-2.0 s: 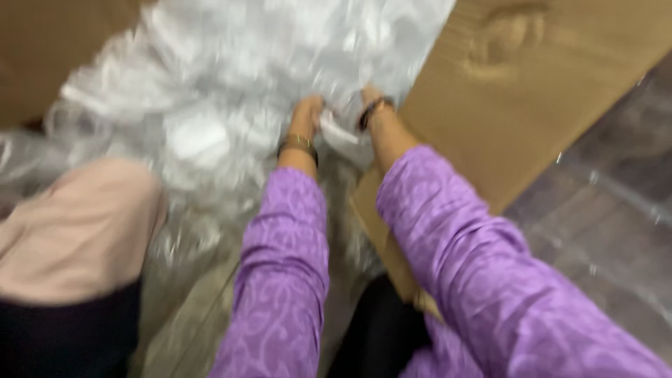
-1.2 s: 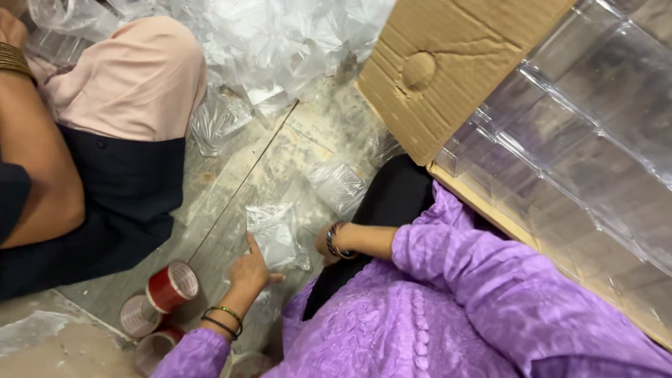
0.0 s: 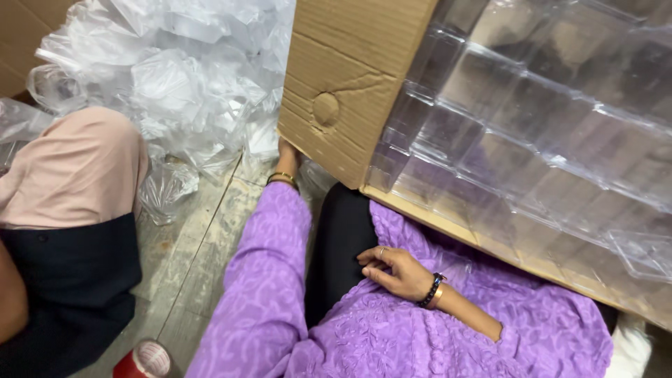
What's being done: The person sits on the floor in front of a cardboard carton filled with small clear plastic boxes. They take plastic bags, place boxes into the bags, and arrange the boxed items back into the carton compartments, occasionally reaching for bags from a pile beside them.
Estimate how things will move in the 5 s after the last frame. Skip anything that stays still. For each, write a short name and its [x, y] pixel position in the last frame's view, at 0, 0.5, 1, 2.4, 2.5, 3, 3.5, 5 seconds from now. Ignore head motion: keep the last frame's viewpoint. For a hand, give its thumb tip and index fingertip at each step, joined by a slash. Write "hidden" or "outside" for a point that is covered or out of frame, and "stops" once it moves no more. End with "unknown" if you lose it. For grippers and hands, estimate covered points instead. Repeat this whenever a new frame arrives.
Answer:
clear plastic bag: hidden [291, 183] [505, 289] [530, 317] [532, 296] [624, 63] [629, 44] [261, 189]
left hand: [289, 114]/[299, 109] [285, 163]/[287, 173] [466, 214]/[477, 216] [520, 228]/[500, 240] [509, 207]/[497, 226] outside outside [262, 183]/[235, 191]
right hand: [367, 273]/[361, 260] [386, 277]/[384, 260] [489, 290]/[500, 240] [554, 244]/[539, 245] [562, 227]/[547, 231] outside outside [433, 278]/[468, 251]

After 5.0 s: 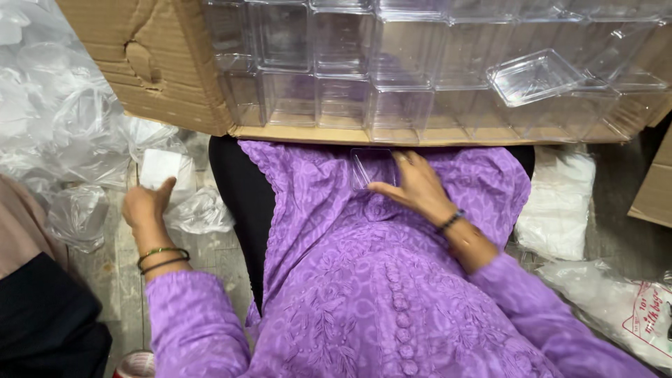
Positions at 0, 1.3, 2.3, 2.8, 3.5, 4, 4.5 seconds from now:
clear plastic bag: [202, 213] [339, 63] outside [239, 75] [273, 217] [283, 201] [283, 204]
small clear plastic box: hidden hidden [469, 86] [458, 30] [323, 82] [344, 111] [344, 111]
small clear plastic box: hidden hidden hidden hidden hidden [296, 178] [341, 233]
clear plastic lid: [375, 170] [396, 199] stops
left hand: [174, 171]/[152, 189] outside outside [265, 55]/[259, 43] [255, 177]/[302, 150] [253, 147]/[269, 111] [341, 215]/[318, 128]
right hand: [370, 190]/[396, 150] [423, 141]/[443, 99] [477, 91]/[507, 51] [452, 43]/outside [321, 116]/[302, 83] [328, 135]/[342, 76] [349, 216]/[364, 144]

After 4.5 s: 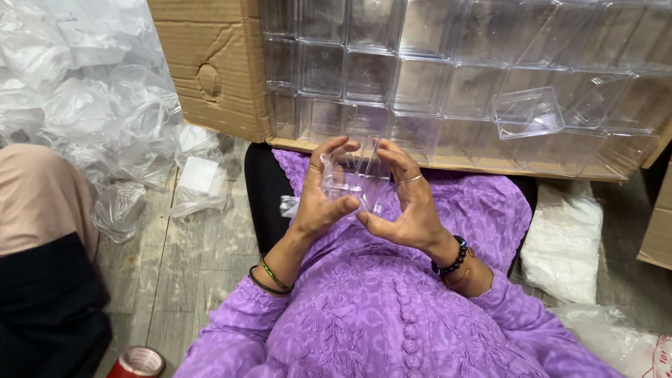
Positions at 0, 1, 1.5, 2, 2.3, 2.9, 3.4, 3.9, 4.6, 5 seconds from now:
clear plastic bag: [304, 200] [312, 245] [259, 143] [228, 203] [330, 217] [318, 89] [357, 186] [356, 199] [369, 216] [357, 222]
small clear plastic box: [357, 176] [366, 194] [392, 156] [363, 128] [362, 121] stops
small clear plastic box: hidden hidden hidden hidden hidden hidden [374, 157] [370, 163] [369, 172] [367, 180]
left hand: [355, 207]/[342, 138] [344, 154]/[365, 168] [343, 136]/[332, 105] [249, 166]/[244, 169] [386, 183]/[388, 176] [376, 4]/[366, 13] [344, 138]/[364, 109] [363, 178]/[363, 120] [369, 161]/[370, 132] [344, 150]/[361, 134]
right hand: [361, 216]/[380, 151] [368, 225]/[362, 170] [387, 193]/[400, 144] [347, 170]/[342, 128] [431, 194]/[432, 172] [469, 217]/[509, 190] [371, 179]/[395, 132] [380, 197]/[404, 142] [371, 201]/[386, 142] [379, 207]/[378, 156]

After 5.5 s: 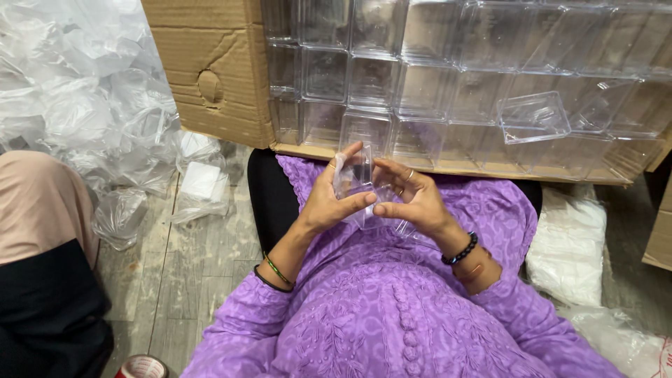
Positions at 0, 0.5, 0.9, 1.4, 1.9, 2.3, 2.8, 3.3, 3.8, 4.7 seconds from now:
clear plastic bag: [352, 215] [319, 212] [313, 206] [316, 209] [311, 222] [339, 232] [340, 197] [362, 186] [356, 183] [336, 191]
small clear plastic box: [359, 184] [331, 150] [322, 125] [326, 129] [320, 125] stops
left hand: [371, 199]/[357, 145] [303, 168]/[290, 152] [287, 164]/[286, 161] [315, 140]/[299, 126] [296, 165]/[292, 165] [358, 169]/[356, 171] [305, 132]/[326, 123] [339, 141]/[343, 133] [343, 138]/[347, 138] [341, 153]/[339, 160]
right hand: [377, 213]/[374, 163] [334, 180]/[333, 129] [329, 157]/[314, 115] [323, 164]/[309, 127] [390, 129]/[403, 86] [403, 111]/[419, 51] [349, 186]/[348, 158] [360, 158]/[360, 159] [359, 173]/[363, 132] [363, 152]/[357, 153]

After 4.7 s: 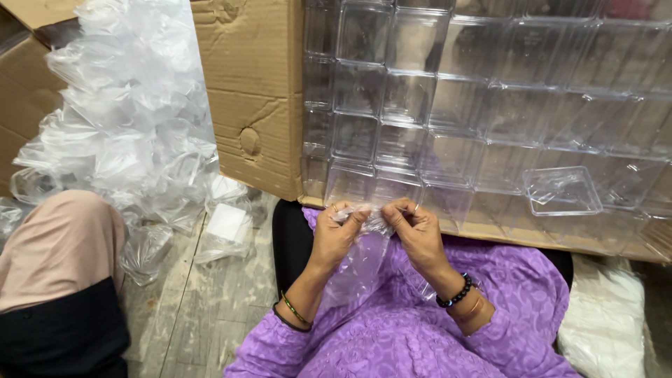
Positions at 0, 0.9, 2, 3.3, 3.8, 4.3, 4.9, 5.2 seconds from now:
clear plastic bag: [359, 247] [361, 238] [339, 205] [274, 240] [232, 205] stops
left hand: [365, 209]/[364, 215] [355, 215]/[363, 223] [325, 179]/[326, 182] [247, 250]/[263, 239] [230, 201]/[217, 226] [56, 148]/[101, 148] [148, 234]/[157, 262] [200, 207]/[226, 218]
right hand: [387, 210]/[382, 211] [393, 203]/[388, 206] [373, 185]/[375, 191] [337, 217]/[336, 196] [404, 261]/[404, 252] [381, 264]/[379, 254] [397, 261]/[398, 252] [383, 268]/[383, 259]

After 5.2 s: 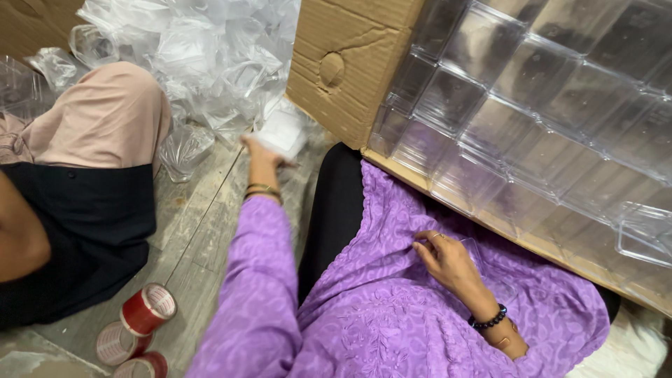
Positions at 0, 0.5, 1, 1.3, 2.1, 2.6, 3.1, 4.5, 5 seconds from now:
crumpled clear plastic bag: [186, 150] [186, 150] [217, 138] [200, 134] hidden hidden hidden hidden hidden
clear plastic lid: hidden hidden hidden hidden [449, 267] [415, 263] hidden hidden hidden
clear plastic lid: hidden hidden hidden hidden hidden [489, 305] [495, 307] [495, 307] [504, 296]
left hand: [246, 123]/[266, 143] [202, 147]/[169, 176] [252, 133]/[211, 132] [265, 134]/[248, 125] [451, 274]/[457, 234] [407, 254]/[417, 238] [596, 174]/[641, 127] [527, 34]/[518, 41] [405, 196]/[473, 206]
right hand: [415, 246]/[417, 237] [422, 238]/[424, 229] [422, 232]/[424, 222] [422, 230]/[424, 221] [438, 285]/[468, 258] [459, 310]/[487, 277] [529, 199]/[589, 181] [539, 276]/[573, 269] [478, 298]/[511, 276]

